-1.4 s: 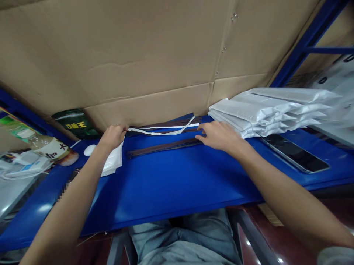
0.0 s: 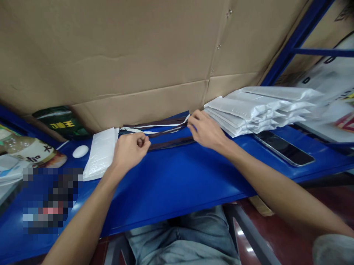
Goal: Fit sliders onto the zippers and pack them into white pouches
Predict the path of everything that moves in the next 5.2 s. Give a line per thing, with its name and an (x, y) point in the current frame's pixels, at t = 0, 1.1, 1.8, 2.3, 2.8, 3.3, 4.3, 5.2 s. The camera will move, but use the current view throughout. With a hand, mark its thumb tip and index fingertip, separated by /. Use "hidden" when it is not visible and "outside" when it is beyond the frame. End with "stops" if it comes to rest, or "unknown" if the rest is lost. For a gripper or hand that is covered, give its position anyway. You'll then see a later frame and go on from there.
brown zipper: (166, 132) (149, 139) (167, 134) (169, 144) (166, 144) (166, 144) (166, 144) hidden
dark teal zipper: hidden hidden hidden hidden hidden (160, 125) (160, 128) (149, 138)
left hand: (148, 139)/(143, 148) (166, 150)/(165, 155) (122, 144)/(119, 150) (129, 152)/(119, 161) (123, 136)/(124, 132) (130, 127)/(130, 129) (137, 135)/(136, 132) (166, 147)/(165, 148)
right hand: (190, 125)/(189, 127) (172, 149)/(168, 145) (219, 126)/(213, 123) (212, 132)/(214, 127) (201, 126)/(208, 122) (190, 132)/(192, 129) (191, 124)/(188, 126) (174, 146)/(168, 146)

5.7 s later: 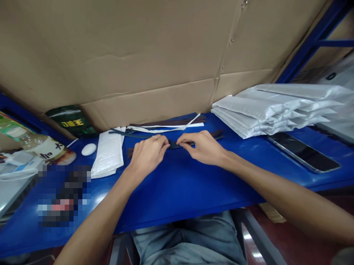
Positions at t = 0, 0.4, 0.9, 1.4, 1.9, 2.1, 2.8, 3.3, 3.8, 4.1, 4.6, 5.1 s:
dark teal zipper: (163, 141) (176, 132) (177, 141) (174, 143) (174, 143) (174, 143) hidden hidden hidden hidden hidden hidden
dark teal zipper: hidden hidden hidden hidden hidden hidden (166, 124) (175, 142) (176, 142) (175, 140) stops
right hand: (185, 143)/(177, 145) (236, 122)/(226, 122) (228, 132)/(223, 132) (214, 127)/(217, 123) (207, 130)/(212, 127) (205, 132)/(209, 128) (185, 142)/(186, 141) (176, 148)/(175, 150) (177, 147)/(180, 149) (180, 143)/(181, 148) (180, 143)/(181, 145) (177, 146)/(177, 150)

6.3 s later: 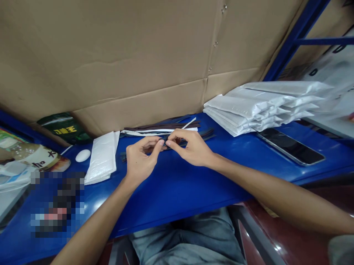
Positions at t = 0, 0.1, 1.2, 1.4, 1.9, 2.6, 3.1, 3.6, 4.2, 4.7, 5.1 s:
dark teal zipper: (165, 139) (166, 140) (158, 136) (157, 145) (153, 145) (169, 137) (171, 144) (169, 144) hidden hidden hidden
dark teal zipper: hidden hidden hidden hidden hidden hidden hidden hidden (161, 137) (168, 146) (165, 141)
left hand: (164, 143)/(163, 142) (164, 143)/(163, 143) (118, 130)/(105, 124) (158, 145)/(155, 148) (165, 153)/(167, 156) (120, 153)/(120, 156) (127, 158)/(120, 163) unknown
right hand: (168, 143)/(171, 148) (169, 144)/(172, 149) (182, 136)/(182, 138) (174, 143)/(172, 142) (170, 150)/(166, 149) (223, 124)/(217, 120) (212, 130)/(213, 122) (200, 127)/(203, 120) (167, 146)/(166, 145) (166, 154)/(169, 152) (168, 148)/(170, 150)

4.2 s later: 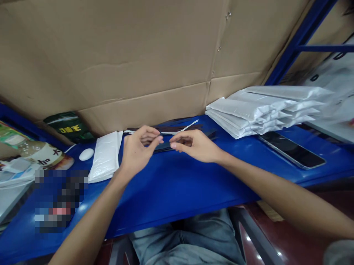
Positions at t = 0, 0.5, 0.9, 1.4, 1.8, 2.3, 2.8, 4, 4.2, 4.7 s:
dark teal zipper: (165, 137) (172, 146) (169, 141) (139, 120) (162, 141) (162, 141) (168, 126) (170, 145) hidden hidden
left hand: (163, 138)/(159, 136) (175, 152)/(177, 147) (171, 148)/(173, 148) unknown
right hand: (172, 146)/(170, 145) (170, 153)/(173, 152) (172, 148)/(174, 150) (200, 123)/(197, 123) (182, 138)/(183, 138) (173, 149)/(173, 143) (221, 113)/(217, 108) (206, 129)/(206, 120) (182, 149)/(174, 141) (180, 146)/(177, 145)

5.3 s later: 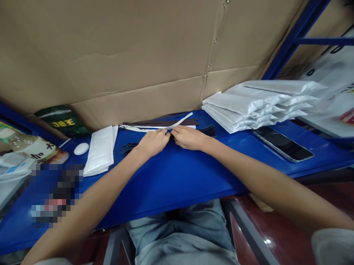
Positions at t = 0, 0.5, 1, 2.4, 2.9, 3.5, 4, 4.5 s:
bundle of dark zippers: (170, 134) (173, 144) (171, 117) (154, 136) (157, 138) (163, 169) (182, 163) (167, 156)
white padded pouch: (100, 150) (100, 150) (100, 150) (100, 150) (98, 152) (122, 145) (136, 157) (136, 154)
left hand: (166, 139)/(166, 138) (176, 145)/(170, 154) (158, 112)/(158, 130) (133, 108)/(142, 123) (97, 172)/(98, 165) (138, 152)/(139, 152) (161, 177)/(165, 142) (164, 166)/(166, 147)
right hand: (176, 139)/(175, 139) (178, 146)/(180, 148) (178, 133)/(182, 142) (161, 145)/(168, 152) (163, 145)/(173, 152) (172, 174)/(184, 179) (190, 165)/(201, 168) (167, 160)/(178, 161)

